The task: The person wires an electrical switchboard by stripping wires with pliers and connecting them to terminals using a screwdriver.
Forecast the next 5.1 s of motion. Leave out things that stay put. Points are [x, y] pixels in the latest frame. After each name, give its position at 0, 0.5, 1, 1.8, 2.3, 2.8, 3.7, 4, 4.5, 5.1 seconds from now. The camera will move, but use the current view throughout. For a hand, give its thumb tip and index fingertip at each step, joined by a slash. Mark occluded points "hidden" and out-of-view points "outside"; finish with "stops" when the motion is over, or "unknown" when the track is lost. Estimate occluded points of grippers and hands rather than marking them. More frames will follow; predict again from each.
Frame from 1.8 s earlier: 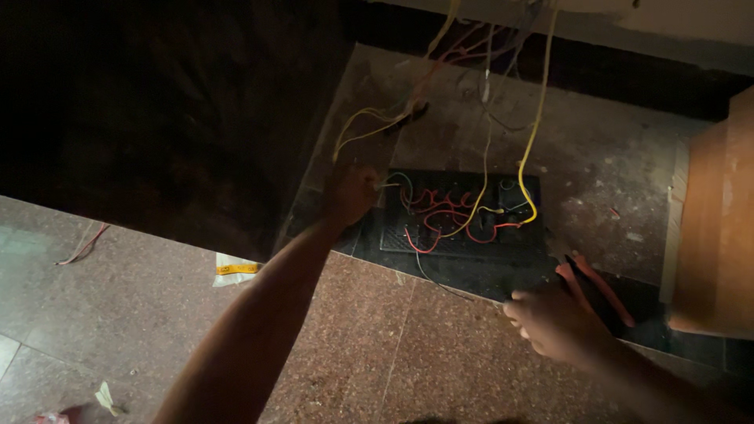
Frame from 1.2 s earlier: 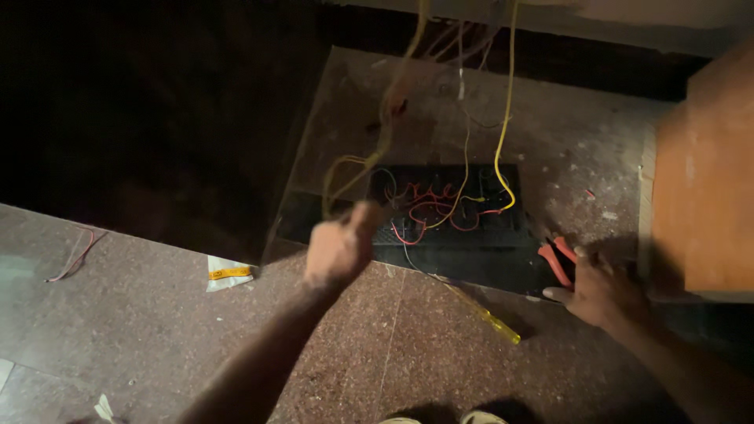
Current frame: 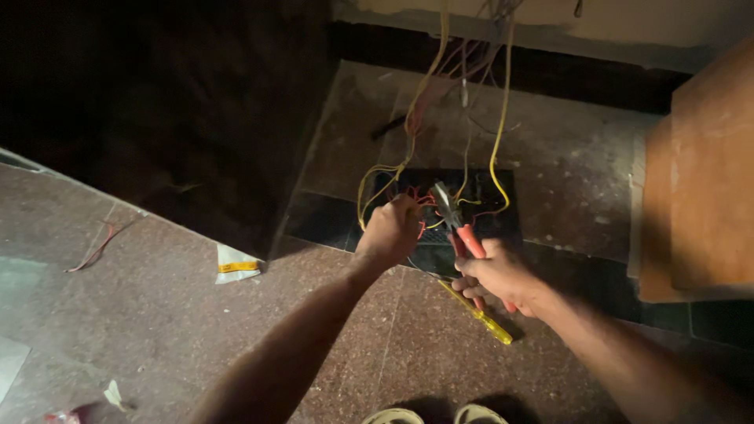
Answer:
red-handled pliers: [461, 233] [450, 235] [455, 236] [454, 239] [472, 243] [458, 241] [456, 214] [466, 227] [492, 274] [497, 275]
yellow screwdriver: [481, 316] [481, 316] [481, 316] [481, 316] [481, 316] [481, 316] [481, 316] [481, 316] [481, 316] [457, 271]
looped yellow wires: [369, 180] [366, 179] [366, 179] [365, 178] [372, 178] [378, 179] [394, 185] [378, 174] [352, 176] [368, 175]
left hand: [416, 211]/[415, 212] [413, 211]/[413, 212] [415, 213]/[414, 221] [418, 216]/[417, 216] [417, 214]/[417, 215] [427, 221]/[424, 224] [412, 195]/[391, 219] [404, 199]/[376, 213] [390, 206]/[380, 212] [405, 223]/[402, 221]
right hand: [458, 260]/[455, 258] [450, 263]/[459, 279] [450, 260]/[454, 268] [451, 259]/[468, 281] [464, 258]/[462, 262] [460, 265]/[475, 273] [440, 223]/[435, 243] [470, 253]/[466, 249] [498, 298]/[513, 266] [456, 286]/[458, 281]

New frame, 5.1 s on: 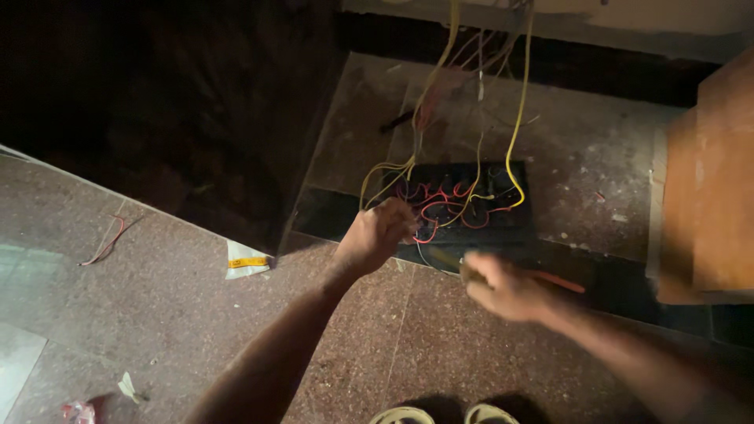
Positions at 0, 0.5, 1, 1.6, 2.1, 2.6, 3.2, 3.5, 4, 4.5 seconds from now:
yellow screwdriver: [468, 272] [451, 229] [455, 231] [451, 202] [462, 192] [455, 203] [447, 206] [444, 194] [451, 196] [456, 179]
looped yellow wires: [375, 174] [388, 174] [390, 172] [386, 172] [385, 174] [388, 171] [384, 171] [350, 156] [331, 133] [340, 131]
left hand: [414, 224]/[410, 221] [420, 223]/[421, 220] [417, 220]/[417, 218] [419, 219]/[417, 218] [419, 217]/[417, 221] [420, 223]/[417, 226] [413, 225]/[410, 225] [379, 207]/[378, 207] [360, 179]/[360, 181] [368, 179]/[369, 183]
right hand: [466, 287]/[468, 282] [441, 229]/[443, 229] [442, 227]/[436, 210] [440, 215]/[442, 216] [439, 223]/[434, 217] [436, 226]/[434, 225] [432, 213]/[435, 210] [435, 213]/[458, 220] [457, 216]/[462, 217] [466, 203]/[466, 196]

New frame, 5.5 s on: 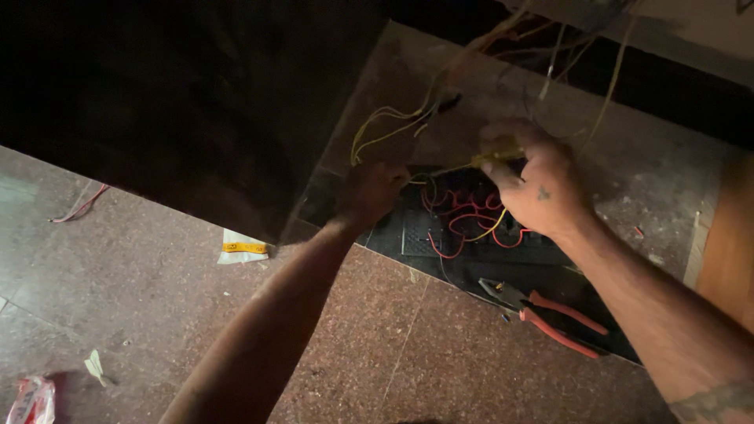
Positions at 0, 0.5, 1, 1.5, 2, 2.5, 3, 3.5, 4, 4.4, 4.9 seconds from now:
yellow screwdriver: [483, 160] [475, 146] [466, 147] [465, 137] [452, 139] hidden hidden hidden hidden hidden hidden
left hand: [406, 178]/[405, 181] [406, 179]/[402, 185] [409, 176]/[407, 186] [413, 179]/[410, 182] [415, 179]/[413, 181] [413, 177]/[411, 179] [413, 178]/[412, 179] [414, 180]/[413, 180] [417, 181]/[413, 182] stops
right hand: [484, 163]/[489, 134] [486, 142]/[492, 103] [476, 141]/[473, 107] [465, 147]/[458, 130] [454, 142]/[450, 143] [457, 156]/[447, 150] [457, 155]/[450, 153] [456, 158]/[450, 154] [460, 153]/[451, 151] stops

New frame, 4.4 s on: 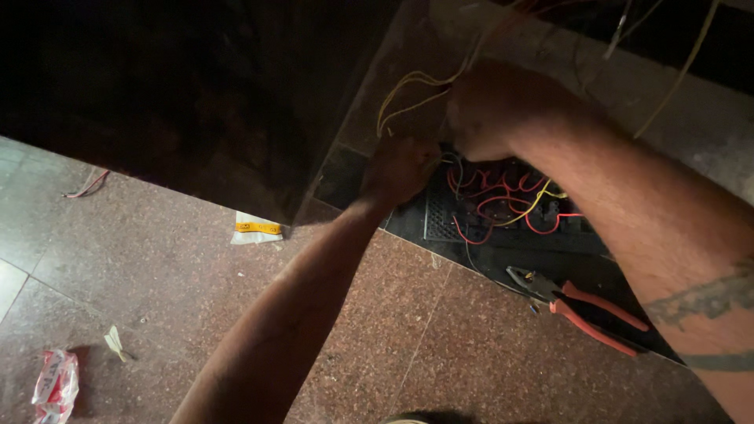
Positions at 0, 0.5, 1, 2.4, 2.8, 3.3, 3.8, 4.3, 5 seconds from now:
yellow screwdriver: hidden hidden hidden [458, 181] [484, 160] [482, 187] [475, 195] [478, 188] [477, 188]
black switchboard: [509, 203] [509, 203] [509, 203] [495, 212] [490, 216] [499, 225] [491, 229] stops
looped yellow wires: [401, 86] [399, 82] [399, 84] [398, 113] [389, 107] [402, 116] [398, 122] [397, 129] [404, 120]
left hand: [439, 158]/[434, 158] [438, 160]/[433, 157] [434, 158]/[433, 157] [420, 179]/[429, 192] [436, 182]/[435, 162] [441, 187]/[436, 165] [434, 193]/[423, 171] [440, 190]/[430, 169] [441, 186]/[431, 167]
right hand: [478, 130]/[471, 123] [483, 128]/[471, 120] [485, 133]/[472, 117] [468, 166]/[479, 151] [484, 173]/[505, 155] [495, 197]/[534, 186] [482, 208]/[510, 189] [490, 197]/[521, 177] [487, 194]/[527, 186]

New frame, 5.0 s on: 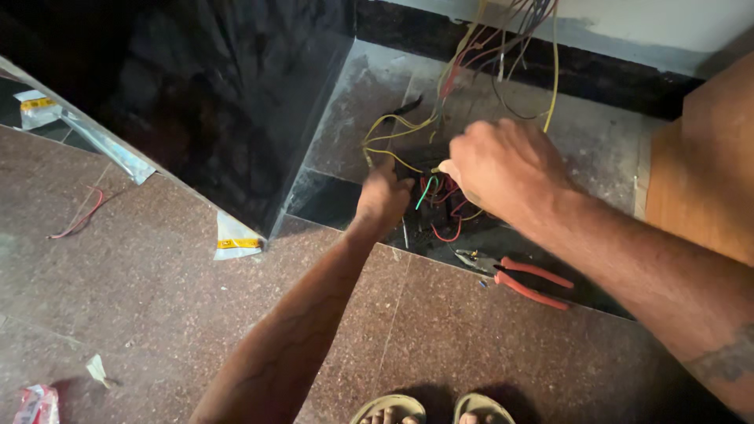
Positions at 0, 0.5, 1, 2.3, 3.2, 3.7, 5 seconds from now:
yellow screwdriver: [442, 170] [516, 155] [530, 133] [542, 160] [550, 156] [553, 157] [560, 161]
black switchboard: [459, 205] [486, 190] [489, 179] [494, 181] [497, 179] [498, 171] [500, 172]
looped yellow wires: [376, 132] [402, 123] [411, 114] [410, 120] [419, 116] [424, 106] [426, 104]
left hand: [410, 186]/[400, 171] [434, 168]/[425, 144] [442, 155]/[434, 142] [433, 163]/[425, 139] [443, 158]/[435, 135] [446, 154]/[442, 127] [450, 156]/[443, 126]
right hand: [450, 173]/[479, 164] [496, 166]/[525, 159] [493, 151]/[510, 141] [512, 177]/[536, 184] [540, 173]/[544, 168] [533, 167]/[546, 172] [537, 171]/[552, 199]

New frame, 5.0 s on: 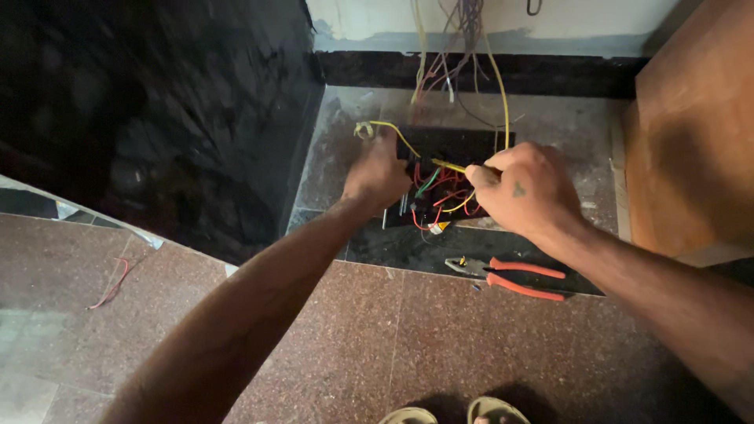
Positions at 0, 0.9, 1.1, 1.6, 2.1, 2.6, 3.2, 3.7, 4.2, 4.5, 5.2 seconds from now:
yellow screwdriver: [457, 168] [454, 175] [450, 177] [451, 177] [564, 153] [529, 208] [540, 210] [575, 230] stops
black switchboard: [448, 177] [473, 183] [472, 180] [460, 196] [440, 216] [441, 181] [430, 204] stops
looped yellow wires: [370, 126] [369, 139] [367, 140] [359, 146] [344, 159] [354, 142] [355, 121] [356, 128] [356, 128] [356, 128] hidden
bundle of multicoloured wires: [465, 35] [465, 35] [465, 35] [465, 35] [465, 35] [465, 35] [465, 35] [465, 35] outside [448, 2] [447, 2]
black wire: [533, 8] [533, 8] [533, 8] [533, 8] [533, 8] [533, 8] [533, 8] [533, 8] [486, 2] outside outside
left hand: [404, 170]/[392, 142] [398, 180]/[383, 149] [397, 179]/[385, 155] [388, 182]/[377, 158] [358, 212]/[361, 197] [351, 196]/[352, 196] [346, 186]/[349, 175] [396, 159]/[393, 153] outside [504, 15]/[492, 14] [450, 7]/outside
right hand: [472, 172]/[493, 195] [464, 192]/[474, 184] [481, 201]/[473, 180] [458, 174]/[479, 180] [560, 166]/[560, 179] [529, 228]/[540, 224] [512, 203]/[526, 200] [508, 87]/[535, 33] [486, 97]/[476, 88] [488, 99]/[478, 83] [504, 99]/[494, 107]

